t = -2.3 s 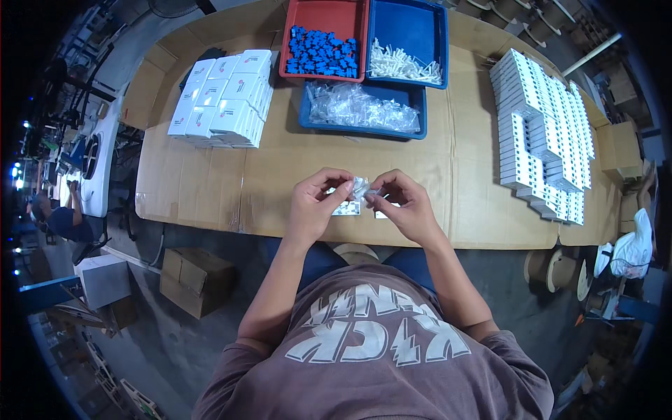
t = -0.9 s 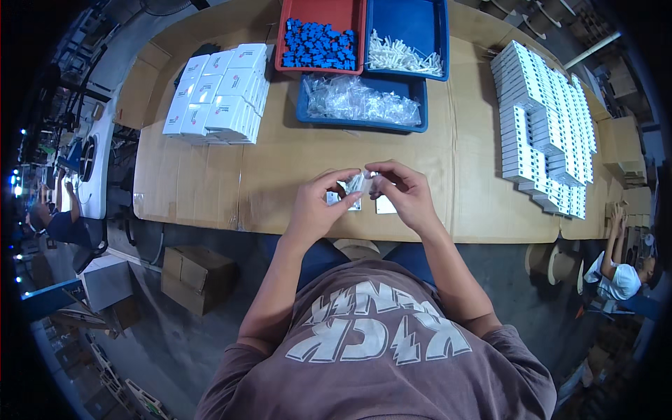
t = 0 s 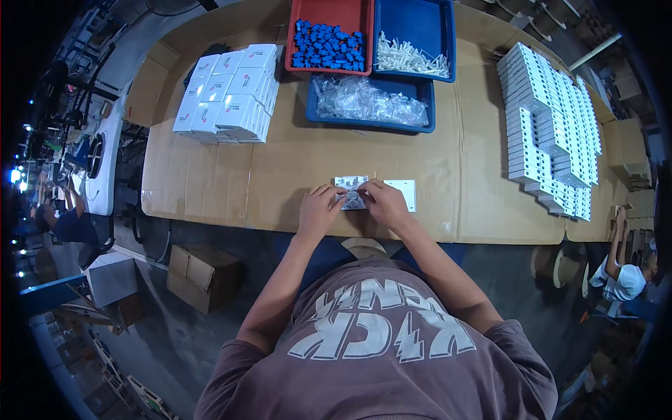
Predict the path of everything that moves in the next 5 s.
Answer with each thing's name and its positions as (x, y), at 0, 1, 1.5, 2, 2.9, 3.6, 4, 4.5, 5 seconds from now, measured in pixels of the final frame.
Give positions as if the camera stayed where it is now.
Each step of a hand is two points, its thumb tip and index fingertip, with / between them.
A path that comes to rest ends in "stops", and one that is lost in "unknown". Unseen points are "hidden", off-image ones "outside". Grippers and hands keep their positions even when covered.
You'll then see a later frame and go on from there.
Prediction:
small blue plastic connector: hidden hidden hidden hidden hidden hidden (319, 14) (386, 44) (436, 96)
left hand: (343, 201)/(342, 195) (345, 207)/(342, 199) (348, 214)/(344, 202) (349, 216)/(333, 179) (356, 216)/(335, 176) (357, 212)/(339, 180) (356, 215)/(340, 181) (353, 211)/(335, 178) (350, 210)/(335, 178)
right hand: (363, 196)/(361, 191) (362, 200)/(364, 197) (366, 199)/(363, 194) (376, 196)/(374, 191) (349, 82)/(345, 76) (304, 31)/(306, 23) (320, 19)/(323, 7) (394, 51)/(386, 35) (456, 101)/(439, 89)

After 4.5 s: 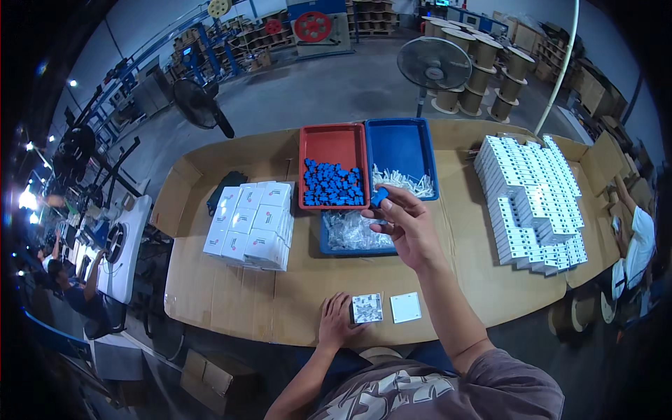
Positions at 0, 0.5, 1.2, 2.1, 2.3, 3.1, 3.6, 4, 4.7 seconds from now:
white square lid with logo: (405, 308) (405, 308) (405, 308) (405, 308) (405, 308) (405, 308) (407, 305) (399, 308) (425, 291)
small blue plastic connector: (379, 196) (418, 232) (422, 233) (358, 300) (357, 300) (358, 299) (355, 299) (351, 296) (373, 295)
right hand: (385, 203)/(378, 188) (433, 232)/(420, 225) (439, 232)/(428, 237) (362, 306)/(361, 297) (360, 305)/(358, 296) (362, 311)/(359, 299) (422, 309)/(427, 303) (417, 307)/(421, 305) (437, 269)/(433, 270)

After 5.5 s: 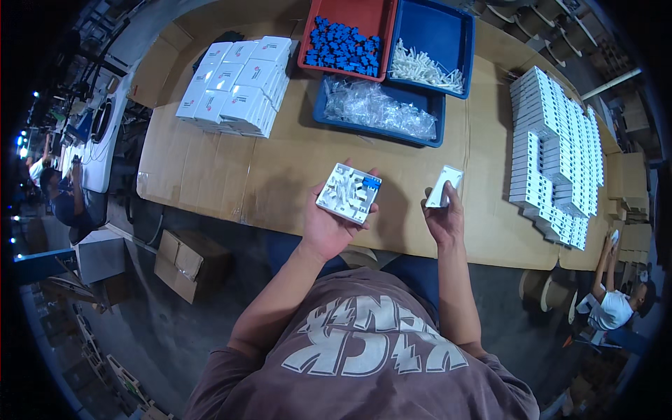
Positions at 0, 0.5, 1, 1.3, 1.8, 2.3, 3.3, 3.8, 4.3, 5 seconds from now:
small clear bag of screws and anchors: (345, 194) (360, 194) (355, 211) (358, 213) (368, 214) (371, 212) (371, 209) (369, 214) (369, 219) (369, 220)
white square plastic box base: (349, 194) (362, 196) (356, 213) (359, 214) (369, 215) (373, 212) (371, 213) (370, 217) (370, 222) (371, 223)
white square lid with logo: (444, 187) (432, 179) (430, 181) (429, 179) (429, 178) (394, 188) (370, 196) (362, 200) (362, 205) (362, 208)
small blue plastic connector: (371, 184) (385, 190) (376, 223) (376, 227) (384, 232) (389, 225) (387, 227) (386, 229) stops
left hand: (322, 179)/(356, 163) (326, 178)/(371, 172) (322, 181)/(377, 192) (330, 182)/(377, 193) (346, 184)/(387, 201) (351, 189)/(389, 199) (347, 193)/(383, 196) (350, 196)/(381, 198) (352, 199)/(381, 203) (351, 201)/(382, 204)
right hand: (445, 184)/(442, 177) (435, 185)/(434, 173) (441, 179)/(426, 161) (444, 180)/(424, 160) (458, 169)/(433, 148) (402, 172)/(383, 167) (373, 195)/(364, 194) (368, 201)/(362, 201) (365, 206)/(363, 209) (367, 207)/(356, 204)

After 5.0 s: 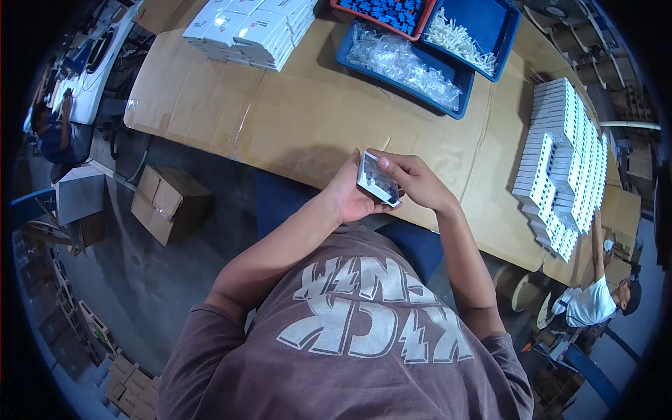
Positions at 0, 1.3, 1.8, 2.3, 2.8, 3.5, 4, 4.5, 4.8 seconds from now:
white square plastic box base: (377, 180) (360, 181) (368, 177) (372, 170) (382, 170) (383, 168) (381, 169) (379, 170) (376, 171)
white square lid with logo: (376, 160) (373, 176) (385, 171) (387, 166) (412, 146) (391, 145) (388, 146) (388, 149) (382, 151)
left hand: (360, 151)/(393, 163) (353, 148)/(377, 156) (361, 138)/(384, 148) (360, 132)/(394, 145) (361, 138)/(398, 153) (359, 137)/(394, 148) stops
right hand: (382, 159)/(368, 156) (370, 196)/(369, 157) (383, 187)/(381, 150) (378, 182)/(379, 145) (426, 140)/(403, 123) (405, 153)/(387, 137) (400, 155)/(384, 139) (400, 158)/(384, 143) (390, 159)/(378, 144)

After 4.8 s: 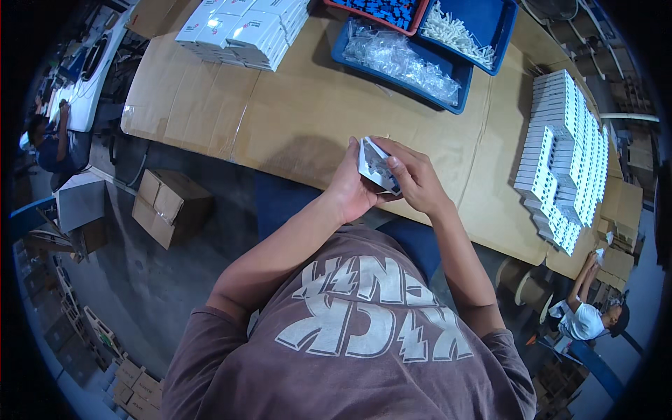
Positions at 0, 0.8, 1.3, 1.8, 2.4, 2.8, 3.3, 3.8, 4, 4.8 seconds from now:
white square lid with logo: (380, 150) (373, 162) (374, 171) (385, 164) (395, 144) (382, 152) (385, 152) (378, 156) (376, 160) (377, 174)
right hand: (389, 158)/(376, 143) (380, 166)/(370, 152) (377, 177)/(371, 149) (378, 178)/(378, 146) (412, 147)/(390, 134) (396, 157)/(378, 142) (401, 157)/(381, 143) (390, 160)/(375, 148) (387, 163)/(373, 151) (384, 173)/(372, 150)

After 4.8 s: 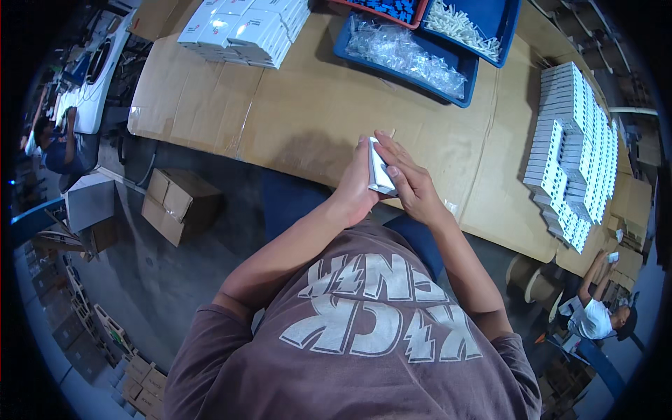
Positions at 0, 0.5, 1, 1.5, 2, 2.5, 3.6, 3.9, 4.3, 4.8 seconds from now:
white square plastic box base: (373, 172) (373, 167) (397, 173) (399, 176) (410, 175) (401, 148) (413, 184) (413, 180) (412, 182) (402, 172)
white square lid with logo: (382, 169) (381, 169) (396, 185) (398, 187) (409, 188) (397, 162) (410, 196) (410, 192) (409, 192) (403, 169)
left hand: (362, 137)/(394, 144) (375, 146)/(394, 149) (387, 188)/(384, 167) (388, 193)/(388, 174) (395, 200)/(399, 172) (387, 173)/(381, 144) (397, 199)/(398, 164) (393, 197)/(400, 161) (391, 190)/(399, 162) (384, 163)/(392, 161)
right hand: (390, 169)/(377, 145) (387, 171)/(381, 143) (402, 189)/(410, 159) (403, 195)/(413, 167) (411, 197)/(413, 159) (414, 175)/(428, 151) (407, 205)/(418, 175) (408, 203)/(418, 174) (406, 202)/(417, 172) (417, 154)/(414, 150)

